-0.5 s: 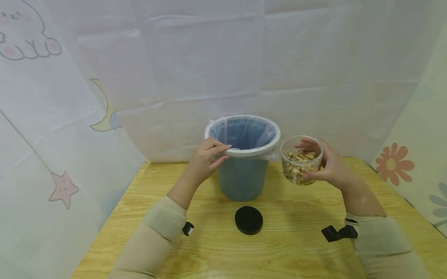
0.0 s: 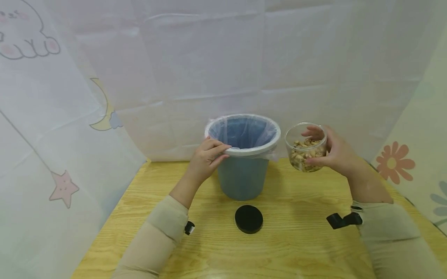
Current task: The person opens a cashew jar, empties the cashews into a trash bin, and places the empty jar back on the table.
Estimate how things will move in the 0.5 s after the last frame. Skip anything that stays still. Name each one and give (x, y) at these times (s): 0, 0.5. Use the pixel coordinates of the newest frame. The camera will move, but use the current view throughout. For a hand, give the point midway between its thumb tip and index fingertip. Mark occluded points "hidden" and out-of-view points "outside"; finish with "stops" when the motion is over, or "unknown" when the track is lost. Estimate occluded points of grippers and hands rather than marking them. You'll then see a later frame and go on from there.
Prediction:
clear round jar: (306, 147) (303, 136)
pile of cashews: (307, 154) (306, 144)
right hand: (310, 144) (307, 131)

